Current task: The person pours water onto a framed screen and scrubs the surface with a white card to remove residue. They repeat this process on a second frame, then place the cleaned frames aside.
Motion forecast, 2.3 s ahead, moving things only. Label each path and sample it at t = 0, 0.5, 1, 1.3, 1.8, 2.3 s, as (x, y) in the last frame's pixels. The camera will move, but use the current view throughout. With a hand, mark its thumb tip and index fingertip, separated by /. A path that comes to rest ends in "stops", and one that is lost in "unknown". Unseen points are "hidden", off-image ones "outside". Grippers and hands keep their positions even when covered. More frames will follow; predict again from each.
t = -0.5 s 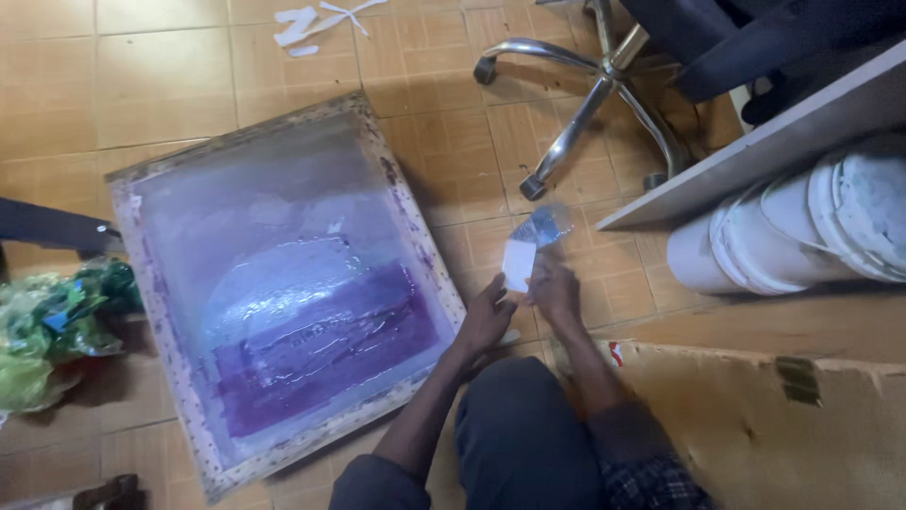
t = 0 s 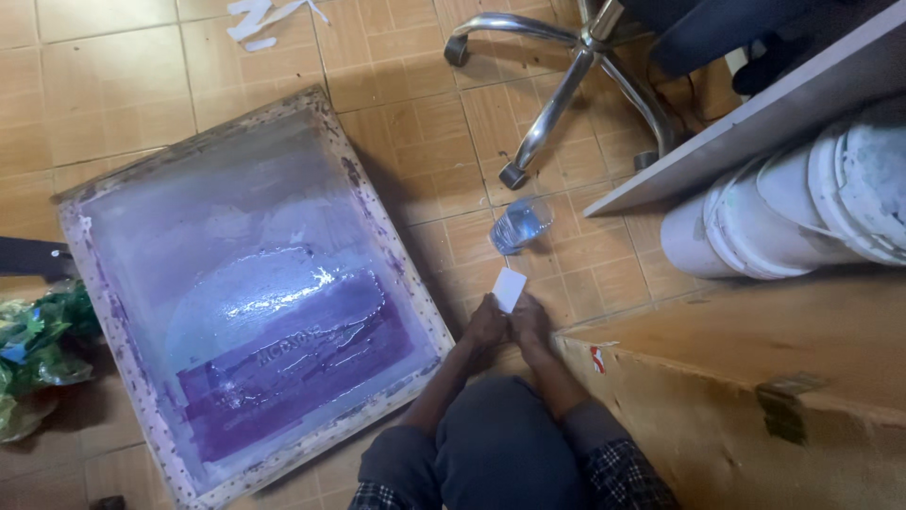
left hand: (511, 290)/(508, 297) (496, 296)/(486, 270) (223, 340)/(213, 300) outside outside outside
right hand: (516, 301)/(518, 300) (492, 284)/(490, 270) (261, 311)/(243, 303) outside outside outside

